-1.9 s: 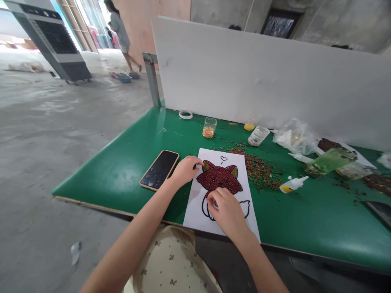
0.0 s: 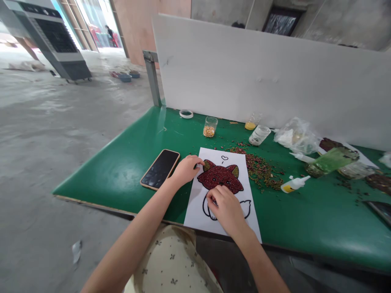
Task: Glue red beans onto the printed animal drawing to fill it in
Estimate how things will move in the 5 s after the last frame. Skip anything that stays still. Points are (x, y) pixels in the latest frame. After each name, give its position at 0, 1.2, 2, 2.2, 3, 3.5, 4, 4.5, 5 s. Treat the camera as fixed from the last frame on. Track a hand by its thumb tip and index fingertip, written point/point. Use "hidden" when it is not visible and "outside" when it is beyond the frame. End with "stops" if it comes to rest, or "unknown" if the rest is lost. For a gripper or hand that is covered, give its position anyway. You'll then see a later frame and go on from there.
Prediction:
left hand: (197, 167)/(204, 167) (187, 201)/(207, 192) (186, 199)/(210, 191) (187, 199)/(210, 191) (197, 195)/(193, 197) (194, 192)/(193, 191) (193, 192)/(192, 192) (194, 192)/(192, 193) (198, 198)/(197, 200)
right hand: (213, 196)/(210, 201) (250, 197)/(249, 199) (249, 196)/(249, 200) (249, 197)/(249, 201) (260, 154)/(257, 150) (255, 159)/(255, 161) (255, 160)/(253, 163) (255, 161)/(254, 164) (231, 183)/(231, 187)

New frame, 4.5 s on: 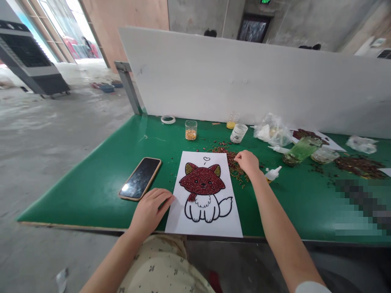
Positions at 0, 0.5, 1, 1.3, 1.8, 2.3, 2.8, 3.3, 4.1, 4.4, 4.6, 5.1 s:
left hand: (174, 198)/(174, 199) (177, 204)/(179, 205) (179, 207)/(179, 210) (180, 207)/(180, 209) (180, 207)/(179, 209) (180, 207)/(179, 209) (177, 208)/(187, 201) (176, 210)/(190, 199) (180, 207)/(181, 210) (179, 205)/(181, 206) stops
right hand: (236, 159)/(236, 162) (211, 184)/(211, 188) (196, 202)/(198, 207) (200, 199)/(200, 203) (197, 202)/(197, 207) (196, 200)/(196, 205) (196, 201)/(195, 203) (201, 198)/(200, 201) (240, 148)/(237, 143) (242, 157)/(242, 158) (243, 160)/(242, 162) (242, 162)/(241, 163)

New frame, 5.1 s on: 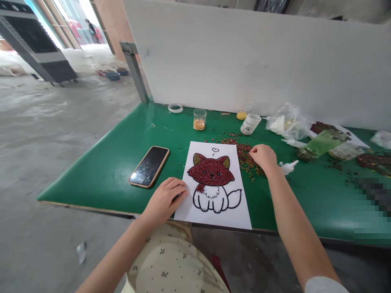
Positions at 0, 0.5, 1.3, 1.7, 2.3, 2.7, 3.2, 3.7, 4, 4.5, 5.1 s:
left hand: (187, 192)/(188, 194) (186, 193)/(188, 195) (186, 194)/(188, 196) (186, 194)/(188, 197) (186, 194)/(188, 196) (186, 196)/(193, 190) (183, 199)/(197, 190) stops
right hand: (252, 154)/(250, 156) (217, 174)/(216, 177) (202, 190)/(201, 195) (201, 192)/(199, 197) (202, 191)/(201, 195) (202, 190)/(201, 194) (204, 189)/(202, 193) (206, 192)/(205, 195) (206, 192)/(205, 196) (207, 190)/(205, 192) (198, 206)/(200, 182)

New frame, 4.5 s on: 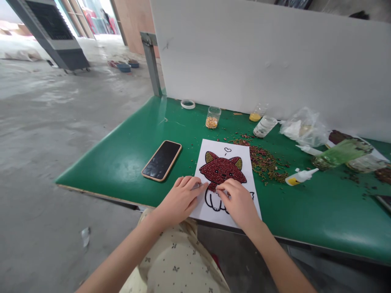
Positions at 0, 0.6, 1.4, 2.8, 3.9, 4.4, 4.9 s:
left hand: (196, 195)/(210, 186) (199, 195)/(210, 186) (198, 195)/(211, 186) (200, 192)/(208, 185) (182, 178)/(185, 183) (195, 188)/(202, 180) (198, 178)/(205, 167)
right hand: (220, 189)/(217, 190) (210, 204)/(213, 180) (211, 204)/(212, 180) (272, 196)/(265, 195) (273, 190)/(267, 190) (270, 191)/(264, 190) (258, 196)/(250, 191)

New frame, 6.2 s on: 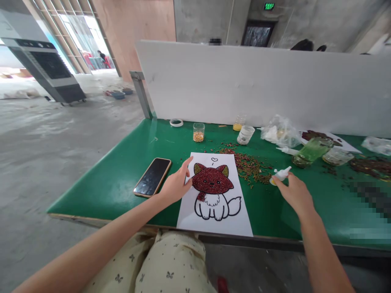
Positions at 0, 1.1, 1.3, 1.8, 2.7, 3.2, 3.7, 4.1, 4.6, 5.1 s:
small white glue bottle with yellow label: (280, 176) (219, 171) (216, 171) (214, 176) (207, 173) (208, 187) (203, 180) (203, 180) (204, 180) (204, 175)
left hand: (190, 180)/(191, 158) (188, 176)/(188, 153) (194, 176)/(202, 160) (207, 179)/(211, 173) (213, 178)/(211, 170) (214, 194)/(213, 191) (210, 188)/(208, 180) (209, 188)/(208, 181) (211, 189)/(211, 183) (208, 181)/(209, 177)
right hand: (273, 176)/(280, 176) (212, 172)/(214, 171) (210, 175)/(212, 171) (210, 181)/(208, 170) (223, 173)/(215, 163) (209, 186)/(202, 175) (207, 193)/(201, 169) (203, 192)/(200, 170) (201, 190)/(201, 173) (195, 185)/(199, 169)

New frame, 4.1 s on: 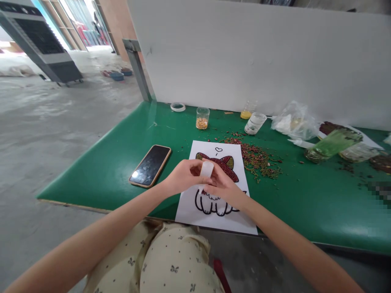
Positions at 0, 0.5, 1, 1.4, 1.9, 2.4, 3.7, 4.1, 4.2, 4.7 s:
right hand: (205, 187)/(202, 161) (203, 184)/(204, 164) (196, 178)/(201, 159) stops

